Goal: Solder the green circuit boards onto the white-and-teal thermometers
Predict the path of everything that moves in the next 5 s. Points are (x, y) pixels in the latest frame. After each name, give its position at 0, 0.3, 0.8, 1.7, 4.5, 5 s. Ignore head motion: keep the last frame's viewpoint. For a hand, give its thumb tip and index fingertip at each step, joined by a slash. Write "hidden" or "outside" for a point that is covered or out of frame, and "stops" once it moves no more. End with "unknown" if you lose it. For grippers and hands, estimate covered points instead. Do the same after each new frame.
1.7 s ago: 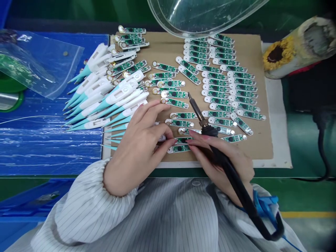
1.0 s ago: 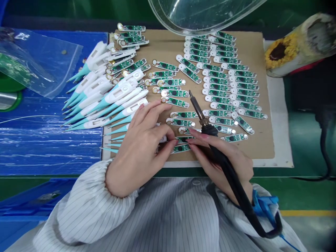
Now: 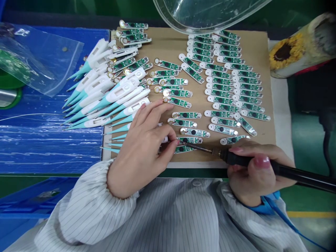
black soldering iron: (251, 162) (252, 162) (250, 161) (268, 157) hidden hidden
green circuit board: (189, 141) (189, 141) (189, 140) (190, 132) stops
left hand: (172, 139)/(174, 144) (171, 139)/(174, 144) (171, 139)/(174, 144) (178, 143)/(180, 139) (64, 53)/(61, 54) (61, 51)/(59, 54)
right hand: (251, 153)/(236, 154) (254, 152)/(238, 154) (251, 151)/(236, 152) (294, 155)/(260, 152) unknown

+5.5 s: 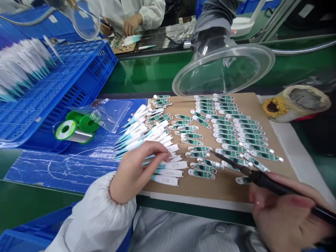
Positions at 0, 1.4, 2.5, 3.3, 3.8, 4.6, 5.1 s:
black soldering iron: hidden (258, 184) (255, 179) (265, 198) (259, 199) (260, 199) (257, 198)
left hand: (162, 152)/(166, 151) (205, 182)/(213, 182) (200, 180)/(203, 183) (189, 169)/(191, 173) stops

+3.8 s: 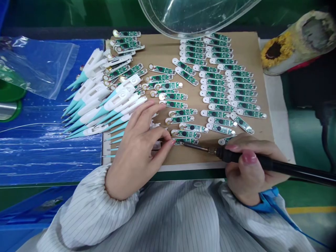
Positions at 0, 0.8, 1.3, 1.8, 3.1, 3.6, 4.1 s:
black soldering iron: (247, 159) (247, 159) (244, 158) (246, 159) (243, 159) (247, 158) (274, 147)
right hand: (243, 150)/(233, 151) (243, 149)/(236, 149) (240, 149)/(233, 150) (241, 150)/(235, 151) (239, 150)/(232, 151) (246, 150)/(239, 151) (289, 139)/(264, 141)

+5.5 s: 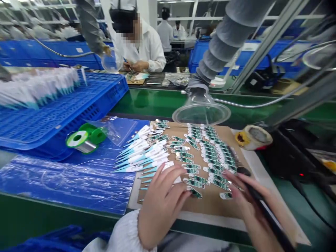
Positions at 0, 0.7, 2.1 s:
black soldering iron: (255, 194) (231, 195) (237, 189)
green circuit board: (194, 193) (199, 178) (206, 176)
white-and-teal thermometer: hidden (175, 183) (194, 188)
left hand: (185, 188)/(188, 190) (186, 176)/(192, 180) (194, 168)/(204, 169)
right hand: (227, 195)/(233, 178) (209, 188)/(212, 179) (214, 183)/(221, 178)

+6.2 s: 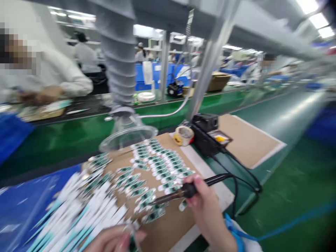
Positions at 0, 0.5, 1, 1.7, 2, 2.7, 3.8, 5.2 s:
black soldering iron: (195, 187) (182, 197) (181, 197) (186, 194) (182, 194) (181, 196) (183, 198) (189, 189)
green circuit board: hidden (136, 251) outside outside outside (152, 224) (157, 213) (143, 198)
right hand: (194, 176)/(182, 184) (180, 181)/(175, 190) (178, 181)/(174, 191) (183, 176)/(181, 188) (180, 177)/(176, 191) (179, 200)/(176, 189) (165, 208)/(172, 191) (185, 176)/(184, 183)

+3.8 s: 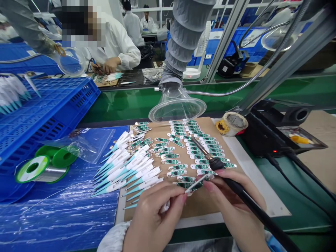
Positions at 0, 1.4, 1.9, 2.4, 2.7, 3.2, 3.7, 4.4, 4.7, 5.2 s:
black soldering iron: (231, 183) (237, 178) (244, 172) (242, 172) (237, 172) (231, 170) (213, 183) (212, 195) (209, 198) (208, 195)
green circuit board: (196, 184) (185, 166) (119, 140) (111, 135) stops
white-and-teal thermometer: (165, 206) (160, 198) (125, 179) (101, 166) (90, 160) stops
white-and-teal thermometer: hidden hidden hidden hidden hidden (138, 158) (155, 174) (157, 192) stops
left hand: (180, 193)/(189, 200) (176, 180)/(183, 195) (113, 150)/(116, 155) (116, 143)/(116, 144) (141, 157)/(139, 156) (144, 155)/(146, 153) (163, 171)/(166, 167) (172, 180)/(173, 184) (173, 182)/(180, 185) (173, 182)/(179, 185)
right hand: (206, 184)/(217, 173) (237, 164)/(230, 170) (242, 165)/(238, 165) (250, 165)/(235, 165) (246, 165)/(230, 162) (218, 172)/(219, 159) (194, 184)/(195, 178) (191, 196)/(196, 192) (189, 199)/(190, 193) (189, 195)/(190, 194)

